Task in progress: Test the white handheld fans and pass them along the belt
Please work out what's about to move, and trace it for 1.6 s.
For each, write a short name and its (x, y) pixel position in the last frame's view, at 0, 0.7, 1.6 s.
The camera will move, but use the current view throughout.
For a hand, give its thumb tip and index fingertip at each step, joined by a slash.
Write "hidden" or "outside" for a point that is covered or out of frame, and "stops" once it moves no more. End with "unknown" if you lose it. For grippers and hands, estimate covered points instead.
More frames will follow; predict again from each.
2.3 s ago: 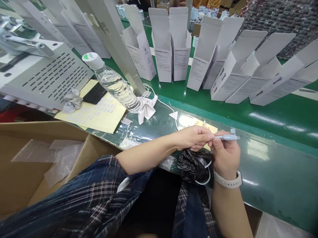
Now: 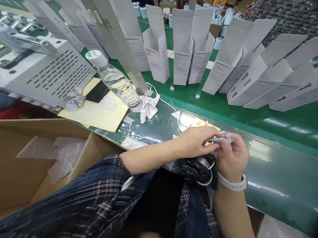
left hand: (218, 145)/(219, 138) (218, 141)/(214, 143) (218, 142)/(220, 138)

